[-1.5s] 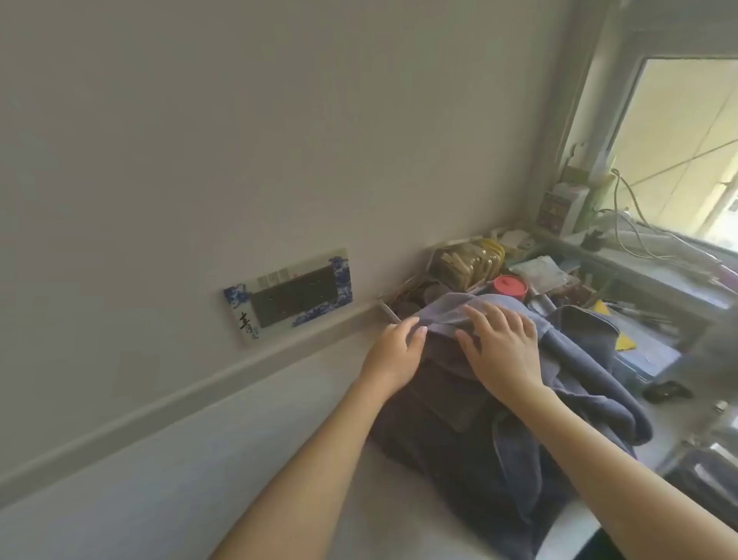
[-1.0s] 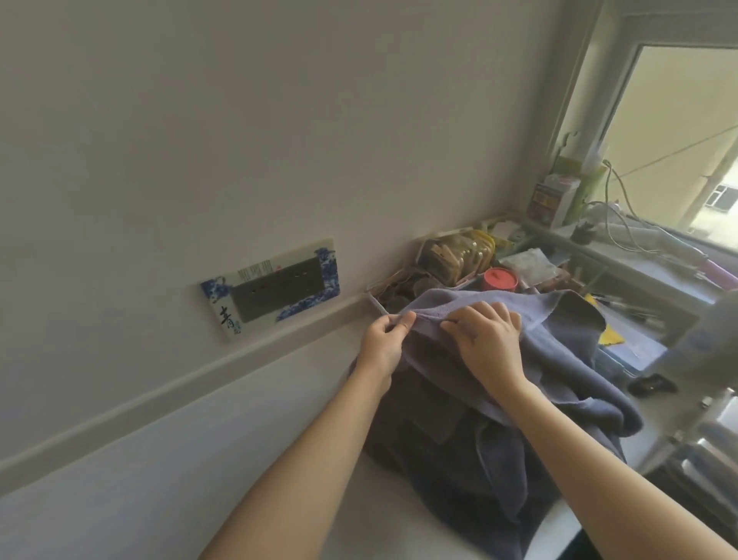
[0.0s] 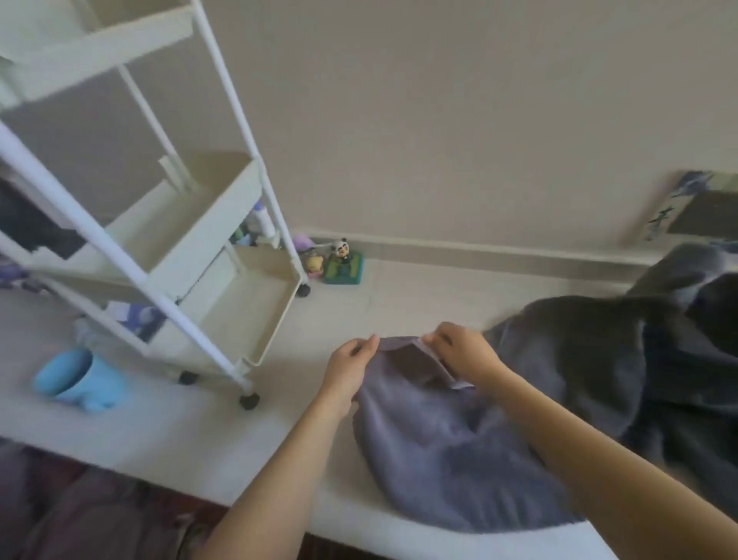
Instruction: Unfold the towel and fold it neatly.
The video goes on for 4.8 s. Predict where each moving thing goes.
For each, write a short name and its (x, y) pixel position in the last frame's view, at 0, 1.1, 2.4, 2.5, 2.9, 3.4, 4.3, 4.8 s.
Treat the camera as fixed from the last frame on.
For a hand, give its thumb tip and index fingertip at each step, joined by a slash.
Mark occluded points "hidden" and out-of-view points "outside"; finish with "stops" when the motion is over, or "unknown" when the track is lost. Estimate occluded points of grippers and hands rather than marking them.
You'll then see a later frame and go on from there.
gray-purple towel: (519, 410) (483, 364) (485, 367) (485, 374) (491, 379) (486, 375) (482, 393) (492, 397)
left hand: (376, 335)/(379, 356) (307, 281)/(312, 284) (319, 347)/(317, 354) (314, 357)/(308, 354) (368, 401)/(344, 372) (383, 395)/(365, 367) (395, 391)/(379, 361) (511, 378)/(493, 346)
right hand: (425, 334)/(442, 350) (381, 328)/(397, 341) (398, 385)/(403, 355) (401, 386)/(410, 360) (411, 418)/(427, 384) (501, 416)/(527, 394) (490, 412)/(509, 387) (613, 414)/(632, 389)

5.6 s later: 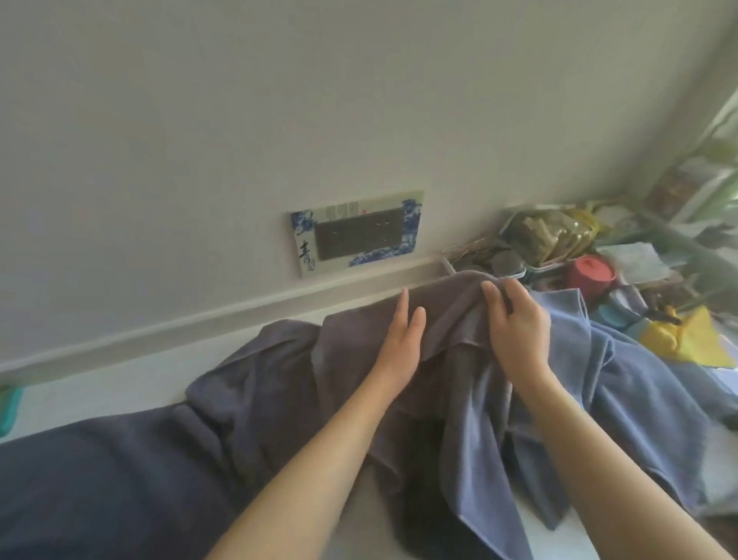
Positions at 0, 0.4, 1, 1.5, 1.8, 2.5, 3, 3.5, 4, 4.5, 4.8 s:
gray-purple towel: (208, 456) (208, 456) (208, 456) (256, 403) (249, 413) (175, 470) (70, 556) outside (122, 514) (175, 491) (164, 527)
crumpled gray-purple towel pile: (525, 393) (586, 358) (554, 402) (554, 386) (544, 391) (521, 403) stops
left hand: (422, 309)/(405, 289) (636, 268)/(617, 282) (563, 318)/(555, 310) (387, 329)/(388, 330) (373, 349)/(364, 340) (315, 328)/(318, 339) (198, 383)/(188, 418) (234, 463)/(229, 479) (318, 411)/(330, 413) (336, 423)/(326, 421) (329, 341)/(325, 347)
right hand: (487, 284)/(483, 295) (693, 230)/(684, 238) (619, 307)/(613, 293) (428, 312)/(421, 306) (416, 334)/(411, 328) (372, 321)/(342, 336) (304, 348)/(268, 397) (300, 491)/(299, 511) (319, 454)/(319, 477) (328, 505)/(328, 505) (361, 458)/(353, 477)

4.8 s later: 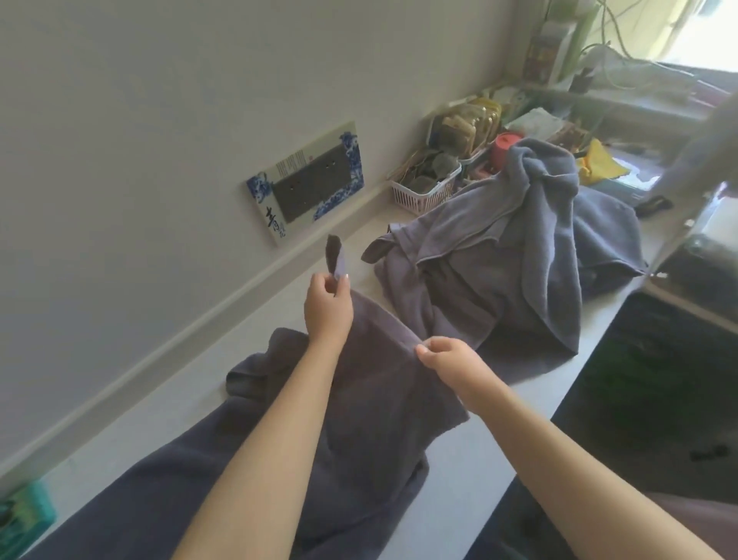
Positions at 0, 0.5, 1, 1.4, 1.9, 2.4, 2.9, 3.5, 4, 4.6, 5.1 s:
gray-purple towel: (300, 456) (584, 230) (585, 223) (334, 510) (252, 543) (260, 531) (283, 508) (231, 549) outside outside (245, 520)
left hand: (342, 275)/(339, 283) (488, 47)/(484, 62) (454, 93)/(456, 103) (212, 234)/(231, 228) outside/(48, 559) outside (221, 501)/(204, 465) outside outside outside outside
right hand: (414, 348)/(415, 366) (651, 34)/(637, 45) (564, 108)/(557, 116) (302, 288)/(300, 303) outside outside (302, 523)/(312, 495) (281, 498)/(249, 491) (328, 536)/(348, 525) outside (338, 482)/(345, 477)

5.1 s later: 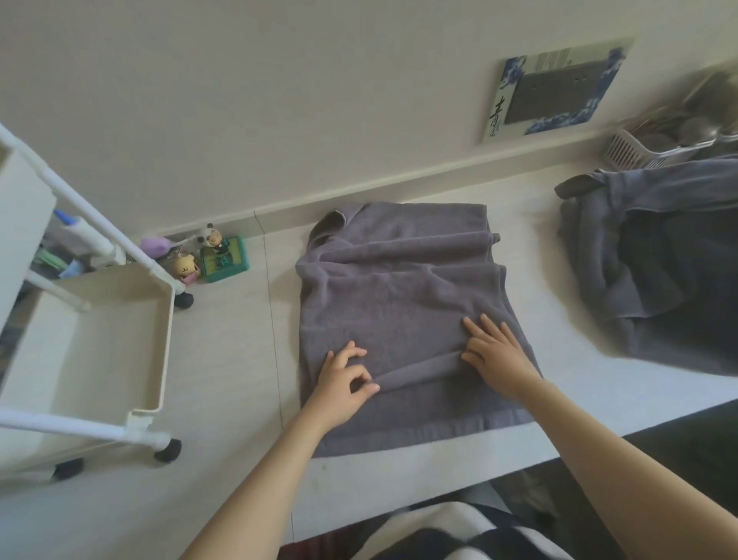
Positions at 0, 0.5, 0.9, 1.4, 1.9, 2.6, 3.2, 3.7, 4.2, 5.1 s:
gray-purple towel: (404, 323) (405, 312) (409, 316) (406, 322) (407, 325) (408, 324) (412, 328) (411, 329) (410, 329) (417, 335)
left hand: (376, 384)/(367, 389) (331, 366)/(313, 357) (336, 361)/(327, 367) (343, 364)/(341, 369) (341, 368)/(341, 373) (333, 360)/(335, 357) (339, 416)/(328, 397) (328, 428)/(310, 448) (347, 432)/(326, 387) (382, 352)/(375, 332)
right hand: (462, 349)/(463, 353) (493, 339)/(514, 336) (487, 344)/(528, 329) (500, 345)/(517, 327) (510, 347)/(521, 338) (525, 337)/(526, 341) (543, 376)/(550, 380) (538, 374)/(540, 367) (516, 385)/(503, 339) (465, 335)/(470, 338)

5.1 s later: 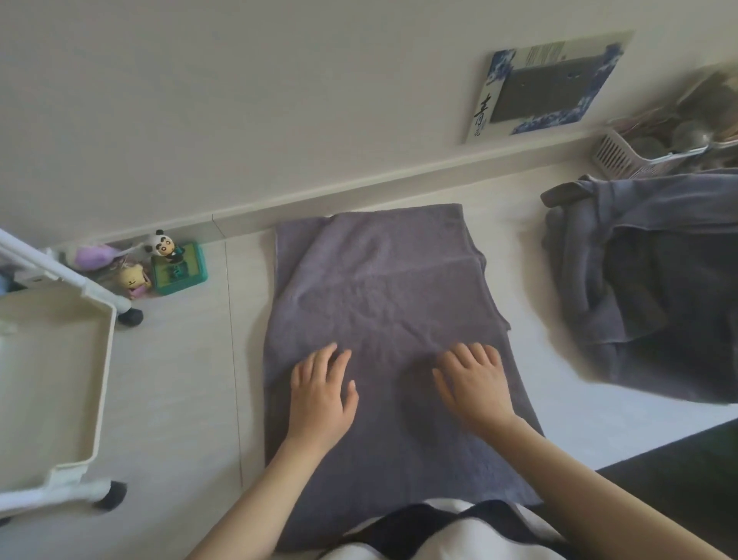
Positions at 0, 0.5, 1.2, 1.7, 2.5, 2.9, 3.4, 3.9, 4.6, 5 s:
gray-purple towel: (390, 358) (391, 349) (392, 325) (387, 311) (386, 260) (385, 279) (379, 248) (382, 293) (387, 311) (390, 341)
left hand: (351, 380)/(345, 356) (361, 334)/(355, 318) (293, 231)/(286, 235) (287, 203)/(280, 214) (259, 177)/(254, 168) (284, 182)/(279, 187) (237, 161)/(230, 156) (321, 229)/(318, 215) (330, 316)/(314, 297) (341, 376)/(326, 353)
right hand: (439, 364)/(445, 364) (426, 315)/(431, 310) (447, 223)/(470, 214) (452, 197)/(449, 198) (481, 143)/(482, 148) (459, 162)/(457, 163) (477, 137)/(483, 132) (411, 228)/(414, 216) (444, 294)/(451, 277) (441, 359)/(447, 337)

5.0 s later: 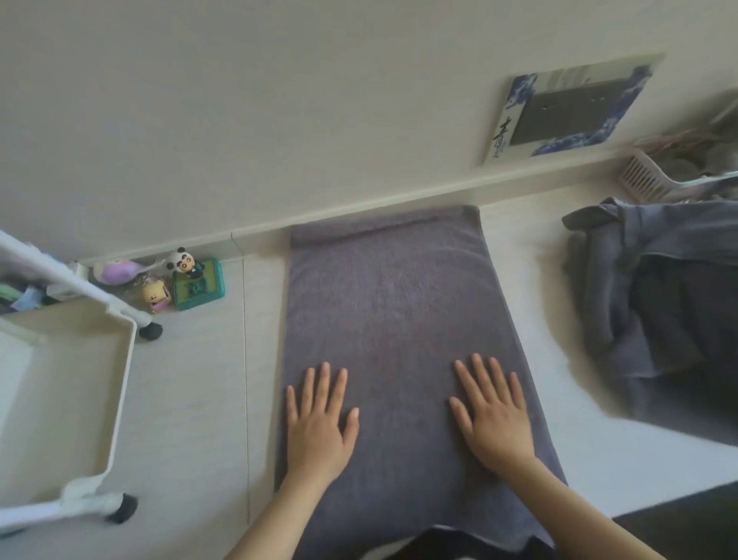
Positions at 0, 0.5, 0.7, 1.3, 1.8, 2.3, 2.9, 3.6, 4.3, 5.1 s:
gray-purple towel: (401, 369) (401, 392) (403, 399) (397, 345) (396, 312) (397, 308) (399, 354) (401, 369) stops
left hand: (351, 404)/(336, 378) (323, 449)/(282, 417) (319, 466)/(288, 416) (291, 366)/(294, 359) (296, 321)/(303, 316) (307, 325)/(294, 336) (295, 375)/(289, 400) (287, 414)/(282, 416) (395, 434)/(379, 395) (389, 463)/(383, 454)
right hand: (455, 392)/(462, 366) (508, 449)/(528, 407) (516, 467)/(517, 423) (521, 349)/(517, 348) (507, 297)/(498, 296) (479, 310)/(498, 313) (503, 352)/(522, 364) (530, 383)/(538, 394) (429, 420)/(428, 391) (443, 454)/(445, 448)

